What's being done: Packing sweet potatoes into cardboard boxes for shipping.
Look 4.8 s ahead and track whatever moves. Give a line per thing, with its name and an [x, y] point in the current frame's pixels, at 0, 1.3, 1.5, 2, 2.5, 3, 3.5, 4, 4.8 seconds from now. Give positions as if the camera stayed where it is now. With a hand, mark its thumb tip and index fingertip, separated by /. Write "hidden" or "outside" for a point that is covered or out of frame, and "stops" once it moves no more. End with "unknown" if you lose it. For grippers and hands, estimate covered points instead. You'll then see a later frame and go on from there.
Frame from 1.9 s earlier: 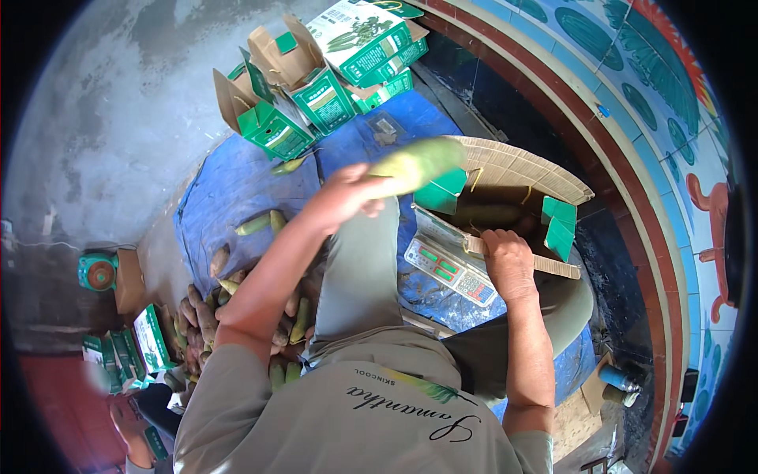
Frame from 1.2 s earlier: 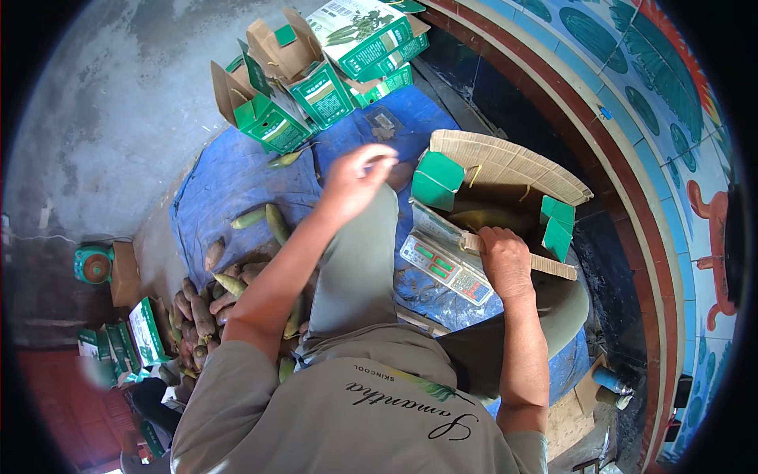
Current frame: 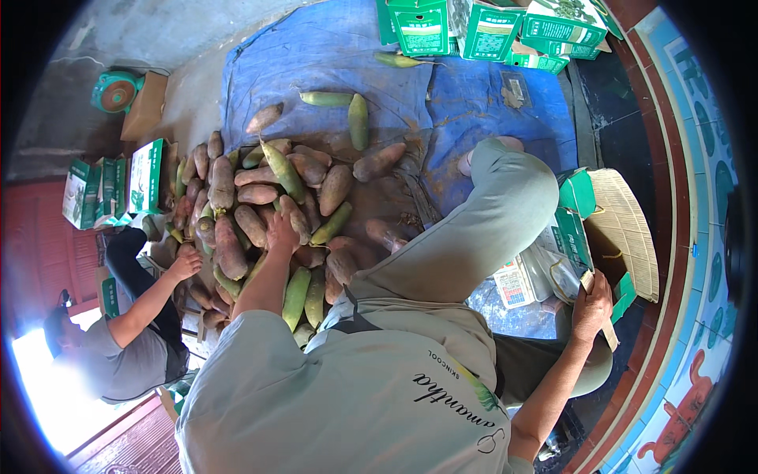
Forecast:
reddish-brown sweet potato: [293, 219] [348, 134] [492, 77] [587, 238] [587, 238] [578, 226] stops
left hand: [297, 233]/[289, 212] [350, 142]/[332, 124] [481, 97]/[467, 63] [600, 204]/[618, 181] [383, 156]/[385, 143] [363, 212]/[364, 201] [350, 228]/[348, 220] [351, 241]/[349, 234] [325, 258]/[341, 251]
right hand: [589, 285]/[596, 270] [579, 279]/[583, 277] [579, 278]/[581, 273] [574, 281]/[575, 279] [570, 286]/[581, 273] [591, 220]/[593, 213] [590, 197]/[583, 187] [587, 226]/[584, 220] [621, 342]/[622, 338]

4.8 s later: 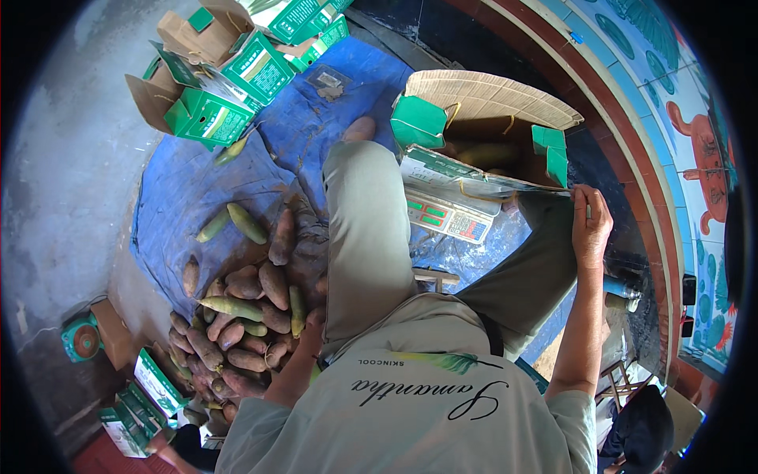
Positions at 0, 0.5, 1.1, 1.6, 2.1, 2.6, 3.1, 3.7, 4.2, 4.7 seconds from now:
green and white cardboard box: [483, 145] [485, 143] [499, 145] [498, 145] [490, 148] [484, 149] hidden hidden [486, 146] [491, 146]
reddish-brown sweet potato: hidden [282, 302] [401, 114] [478, 163] stops
long green radish: hidden hidden hidden hidden hidden hidden hidden hidden [281, 326] [226, 167]
left hand: [322, 333]/[328, 318] [291, 316]/[272, 306] [413, 159]/[392, 92] [433, 130]/[426, 90] [286, 271]/[279, 265] [315, 340]/[308, 333] [317, 356]/[312, 349] [310, 363]/[306, 358] [277, 327]/[267, 308] [190, 216]/[163, 202]
right hand: [583, 192]/[581, 188] [563, 175]/[562, 171] [543, 183]/[547, 180] [538, 185]/[541, 183] [537, 179]/[542, 178] [540, 175]/[543, 172] unknown

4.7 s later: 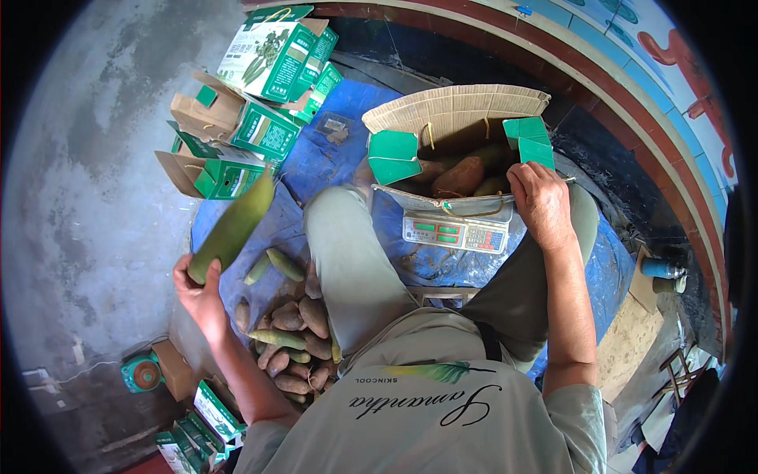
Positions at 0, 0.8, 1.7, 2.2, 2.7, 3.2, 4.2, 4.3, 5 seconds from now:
green and white cardboard box: [458, 156] [473, 150] [456, 159] [455, 166] [438, 170] [443, 164] [438, 149] stops
long green radish: [233, 225] [463, 155] [466, 188] [466, 188] [466, 188] [466, 188] [457, 156] [456, 151] [464, 150]
left hand: [216, 263]/[196, 255] [443, 151]/[428, 138] [349, 164]/[342, 152] [343, 166]/[338, 153] [356, 163]/[353, 151] [371, 160]/[368, 148] stops
right hand: [515, 177]/[520, 177] [515, 185]/[522, 183] [514, 176]/[518, 177] [508, 173]/[515, 170] [520, 167]/[527, 167] [510, 157]/[512, 152] [466, 174]/[448, 147] [465, 167]/[446, 138] [485, 173]/[484, 163]

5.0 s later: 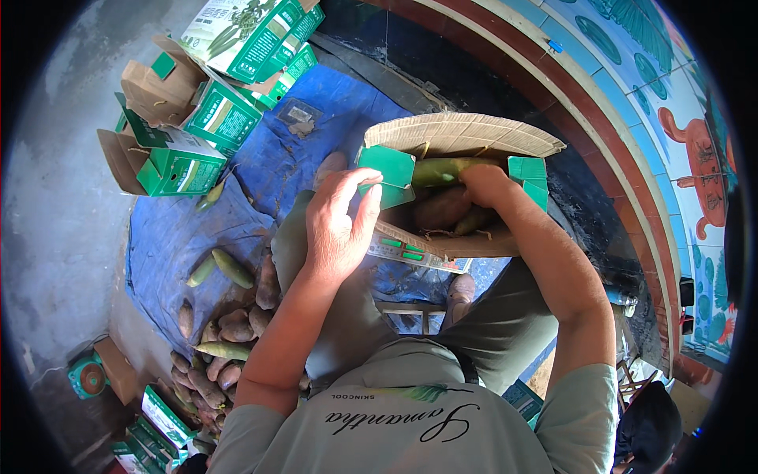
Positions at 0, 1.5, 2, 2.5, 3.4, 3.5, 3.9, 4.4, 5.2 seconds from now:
green and white cardboard box: [456, 190] [458, 175] [455, 183] [457, 189] [456, 189] [455, 189] [457, 188] [458, 190] [450, 213]
long green radish: [452, 172] [457, 177] [457, 177] [454, 171] [438, 171] [439, 173] [445, 174] [466, 173] [363, 235]
left hand: [375, 189]/[376, 174] [417, 234]/[409, 210] [407, 240]/[403, 222] [404, 248]/[396, 237] [403, 250]/[397, 239] [405, 250]/[399, 240] [409, 247]/[399, 236] [417, 243]/[407, 223] [325, 249]/[287, 210]
right hand: [468, 198]/[467, 186] [506, 131]/[504, 113] [485, 154]/[484, 148] [472, 199]/[475, 191] [457, 193]/[460, 159] [462, 193]/[463, 160] [479, 188]/[478, 164] [493, 171]/[499, 149] [530, 235]/[518, 136]

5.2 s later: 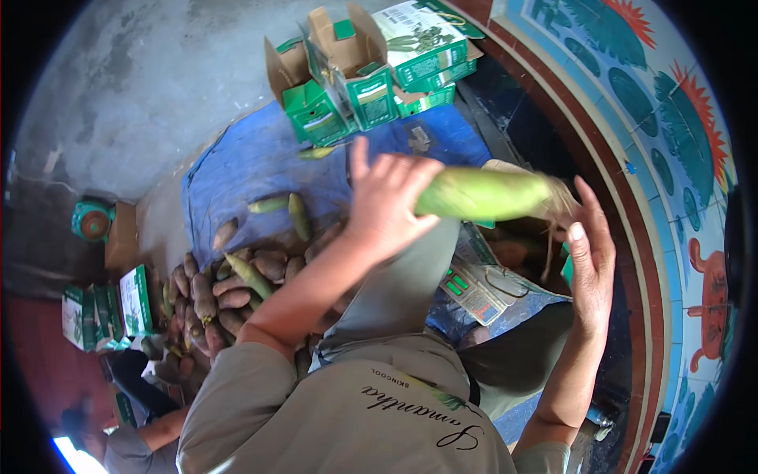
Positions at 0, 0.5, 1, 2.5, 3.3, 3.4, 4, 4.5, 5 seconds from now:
green and white cardboard box: [515, 243] [515, 243] [515, 243] [594, 304] [526, 434] [529, 426] [530, 430] hidden hidden
long green radish: [486, 194] [290, 270] [317, 300] stops
left hand: [431, 213]/[433, 167] [298, 290]/[279, 282] [305, 250]/[291, 229] [558, 283]/[566, 278] [576, 357]/[578, 352] [580, 314]/[582, 308] [383, 208]/[385, 206] [352, 243]/[351, 240] [327, 204]/[325, 201]
right hand: [577, 225]/[582, 186] [578, 251]/[578, 240] [577, 246]/[577, 236] [609, 307]/[611, 311] [564, 450]/[565, 446] [572, 438]/[574, 430] [625, 341]/[626, 335] [597, 269]/[595, 265] [578, 278]/[579, 274]

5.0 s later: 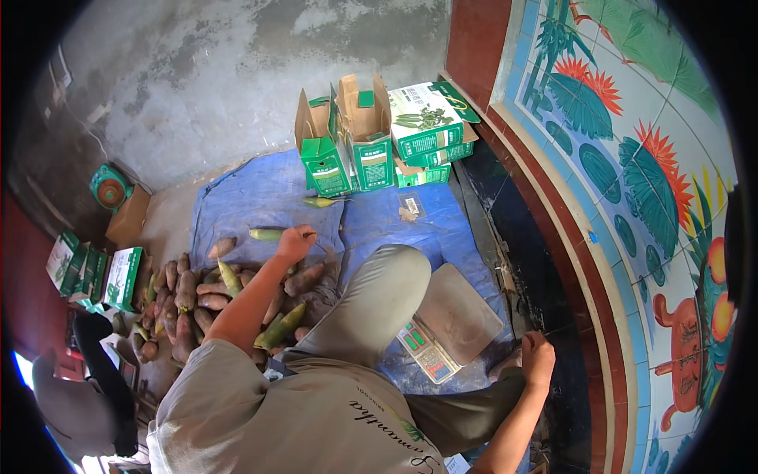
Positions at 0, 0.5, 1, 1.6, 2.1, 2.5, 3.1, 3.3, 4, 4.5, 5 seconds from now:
green and white cardboard box: [321, 148] [321, 148] [321, 144] [288, 173] [259, 110] [505, 143] [497, 290] [486, 298] [486, 303] [488, 304] [499, 323]
left hand: [317, 238]/[316, 236] [323, 184]/[322, 180] [338, 141]/[333, 137] [253, 140]/[259, 144] [193, 115]/[206, 113] [407, 44]/[418, 55] [481, 231]/[487, 235] [467, 247]/[471, 249] [456, 258]/[458, 262] [395, 193]/[397, 196] [308, 228]/[309, 227]
right hand: [530, 339]/[532, 337] [526, 350]/[528, 347] [521, 336]/[523, 335] [512, 325]/[514, 324] [503, 311]/[506, 309] [542, 309]/[544, 303] [582, 346]/[559, 337] [559, 345]/[551, 339] [541, 345]/[539, 336] [552, 334]/[550, 335] [598, 368]/[600, 371]

